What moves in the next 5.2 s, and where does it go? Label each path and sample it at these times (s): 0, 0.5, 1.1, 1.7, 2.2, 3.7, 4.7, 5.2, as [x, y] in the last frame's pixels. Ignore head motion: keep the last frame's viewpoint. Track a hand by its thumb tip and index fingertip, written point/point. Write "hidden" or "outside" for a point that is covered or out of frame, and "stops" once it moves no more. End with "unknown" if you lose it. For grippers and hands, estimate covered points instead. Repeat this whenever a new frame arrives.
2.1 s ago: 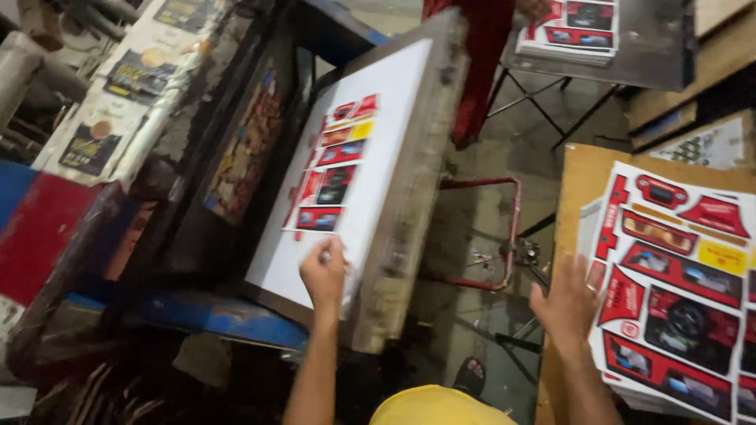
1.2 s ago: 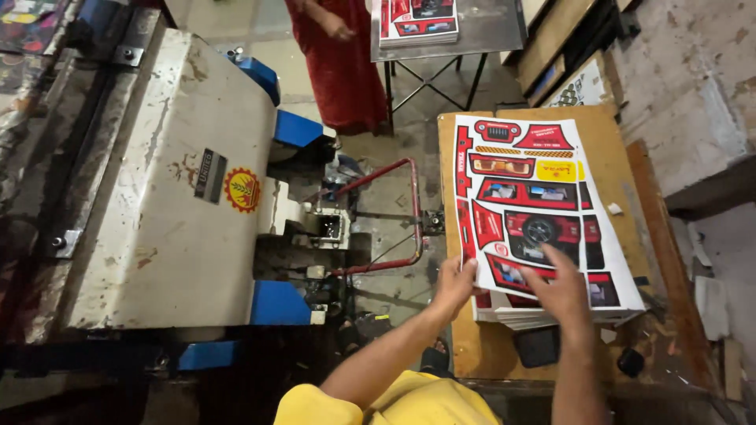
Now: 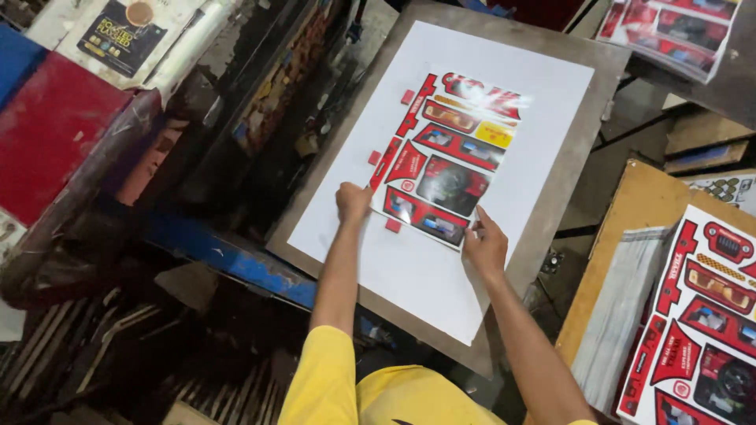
red car sticker sheet: [446, 159] [644, 48] [644, 48] [644, 48] [644, 48] [644, 48] [644, 48] hidden
red car sticker sheet: [703, 336] [703, 336] [723, 355] [685, 314] [507, 162] hidden [692, 53] [692, 53]
red car sticker sheet: hidden hidden hidden [715, 341] [715, 341] [655, 315] [468, 164] [412, 145]
left hand: [368, 189]/[365, 196] [519, 312]/[524, 314] [662, 421]/[659, 419] [683, 406]/[680, 404] [418, 198]/[416, 206] [639, 387]/[647, 402] [397, 187]/[393, 192] [359, 183]/[354, 179]
right hand: [469, 231]/[481, 205] [644, 373]/[693, 366] [660, 385]/[668, 373] [686, 424]/[670, 407] [524, 236]/[536, 217] [664, 390]/[680, 373] [494, 228]/[511, 207] [541, 273]/[549, 254]

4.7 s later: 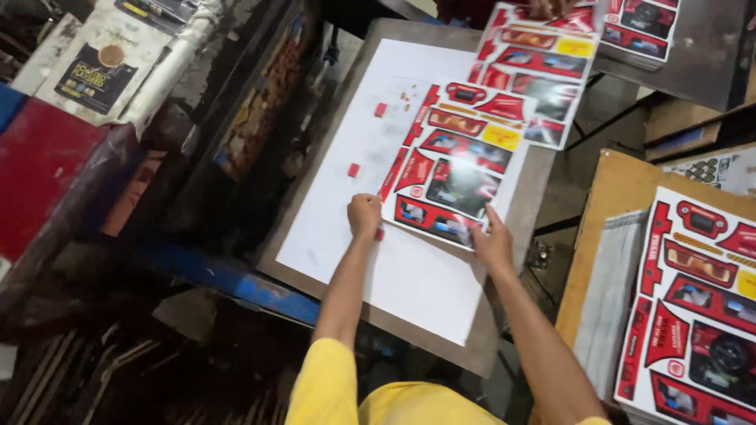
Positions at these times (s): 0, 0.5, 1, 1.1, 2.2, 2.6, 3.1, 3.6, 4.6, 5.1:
red car sticker sheet: [456, 165] [396, 154] hidden hidden [675, 19] [675, 19] [675, 19] [675, 19] [675, 19] hidden
red car sticker sheet: [703, 313] [703, 313] [703, 313] [713, 322] [545, 173] [444, 165] [644, 13] stops
red car sticker sheet: hidden hidden hidden hidden [717, 326] [717, 326] [717, 326] [707, 332] [608, 217] [429, 158]
left hand: [379, 195]/[376, 201] [339, 196]/[335, 193] [588, 393]/[589, 391] [604, 399]/[603, 400] [475, 249]/[478, 264] [367, 194]/[368, 197] [388, 246]/[393, 251] [614, 413]/[613, 413] [517, 280]/[519, 287] [368, 183]/[365, 187]
right hand: [476, 225]/[491, 202] [520, 264]/[526, 244] [653, 386]/[693, 365] [653, 379]/[686, 358] [604, 295]/[609, 265] [455, 228]/[468, 206] [612, 323]/[634, 304] [638, 375]/[660, 352] [646, 318]/[634, 289] [467, 215]/[482, 192]

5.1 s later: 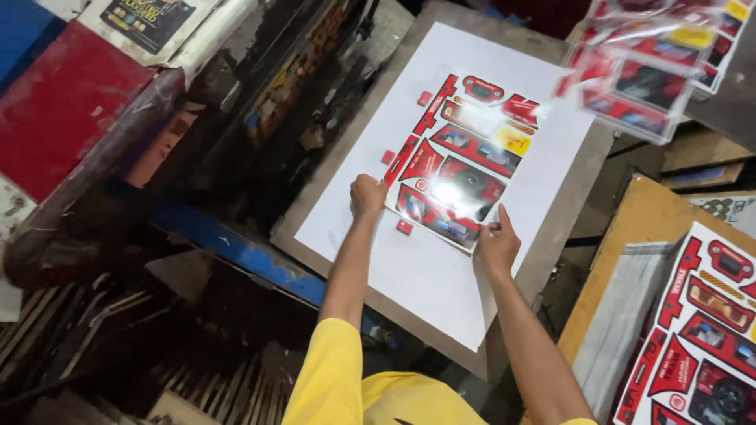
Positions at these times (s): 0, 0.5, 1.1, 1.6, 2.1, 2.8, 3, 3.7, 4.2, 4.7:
red car sticker sheet: [463, 163] [479, 161] stops
red car sticker sheet: [703, 348] [703, 348] [703, 374] [695, 356] [558, 165] [451, 158] stops
red car sticker sheet: hidden hidden hidden [726, 386] [726, 386] [726, 386] [726, 386] [709, 371] [665, 347] [503, 158]
left hand: [383, 178]/[378, 182] [414, 269]/[418, 272] outside outside/[712, 418] [446, 226]/[446, 237] [395, 207]/[390, 205] outside outside outside [425, 207]/[419, 214]
right hand: [481, 227]/[502, 206] [628, 357]/[656, 340] [651, 419]/[677, 403] outside [573, 274]/[581, 250] [554, 292]/[560, 275] [636, 381]/[667, 367] [660, 419]/[674, 400] outside [523, 249]/[540, 233]

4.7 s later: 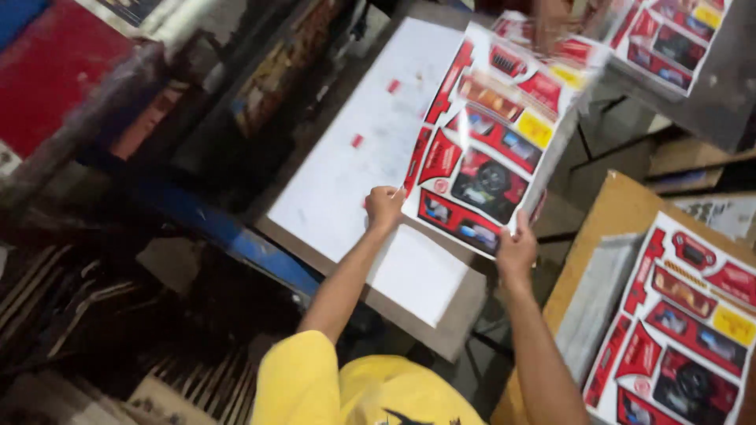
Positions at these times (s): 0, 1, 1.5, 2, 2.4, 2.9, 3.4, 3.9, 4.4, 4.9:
red car sticker sheet: [488, 142] hidden hidden hidden hidden [671, 42] stops
red car sticker sheet: [679, 336] [679, 336] [651, 320] [615, 302] [502, 146] [435, 145] hidden hidden hidden [675, 59]
red car sticker sheet: hidden hidden hidden [679, 340] [679, 340] [679, 340] [679, 340] [686, 331] [679, 329] [489, 147]
left hand: [407, 189]/[403, 197] [533, 351]/[533, 351] [619, 392]/[622, 411] [662, 387]/[677, 375] [415, 198]/[412, 208] [348, 180]/[336, 185] [507, 315]/[509, 318] [626, 384]/[628, 394] [690, 400]/[701, 375] [411, 195]/[409, 202]
right hand: [504, 228]/[521, 212] [600, 376]/[635, 355] [651, 394]/[671, 373] [650, 411]/[642, 388] [524, 236]/[535, 216] [459, 216]/[465, 197] [607, 368]/[651, 353] [638, 380]/[664, 364] [655, 421]/[649, 405] [521, 234]/[530, 217]

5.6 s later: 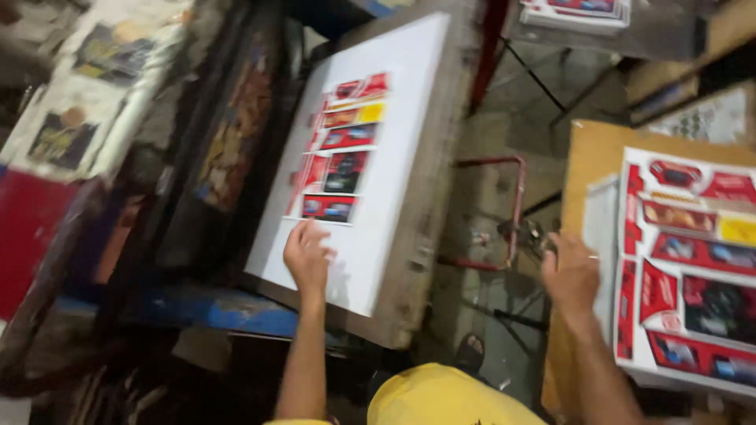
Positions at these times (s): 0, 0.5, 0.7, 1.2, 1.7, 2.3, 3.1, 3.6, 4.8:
red car sticker sheet: [691, 272] [691, 272] [659, 256] [652, 270] [463, 142] [393, 150] hidden hidden outside
red car sticker sheet: hidden hidden hidden [692, 251] [692, 251] [692, 251] [685, 263] [668, 256] [373, 150]
left hand: [316, 230]/[314, 221] [580, 341]/[583, 335] [603, 344]/[608, 335] [667, 322]/[670, 300] [396, 221]/[402, 229] [324, 209]/[314, 215] [606, 349]/[609, 350] [668, 316]/[674, 313] [312, 213]/[302, 217]
right hand: [548, 253]/[553, 235] [618, 331]/[649, 299] [619, 318]/[634, 292] [717, 359]/[709, 343] [514, 222]/[514, 199] [461, 210]/[457, 188] [629, 315]/[639, 293] [728, 364]/[728, 353] [457, 224]/[455, 208]

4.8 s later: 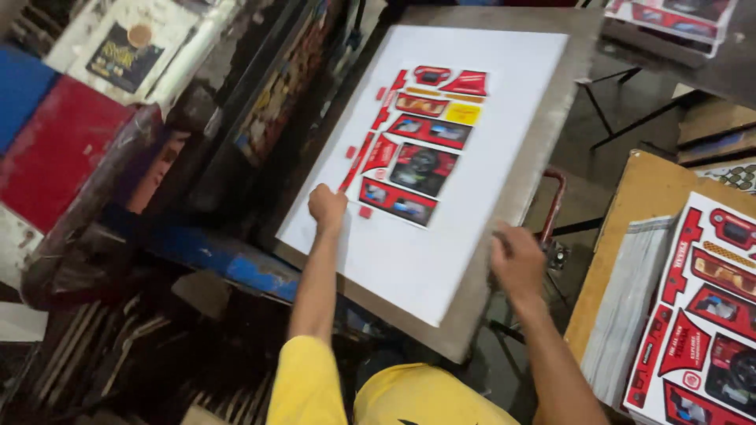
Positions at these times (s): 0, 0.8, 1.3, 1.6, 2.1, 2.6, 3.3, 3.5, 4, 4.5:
red car sticker sheet: [416, 142] hidden hidden [680, 14] stops
red car sticker sheet: [706, 319] [701, 328] [720, 321] [642, 280] [452, 149] [390, 133] stops
red car sticker sheet: hidden hidden [716, 322] [716, 322] [716, 322] [716, 322] outside [746, 348] [685, 296] [458, 143]
left hand: [341, 192]/[330, 194] [639, 414]/[640, 415] outside/[741, 405] [591, 330]/[588, 320] [381, 181]/[379, 186] [365, 195]/[367, 194] [652, 418]/[650, 412] [686, 408]/[674, 399] [642, 351]/[646, 335] [389, 185]/[386, 189]
right hand: [496, 240]/[499, 223] [656, 385]/[670, 366] outside [674, 359]/[667, 331] [477, 213]/[488, 195] [586, 272]/[591, 258] [651, 381]/[676, 362] [697, 395]/[721, 374] [690, 383]/[672, 358] [484, 201]/[496, 182]

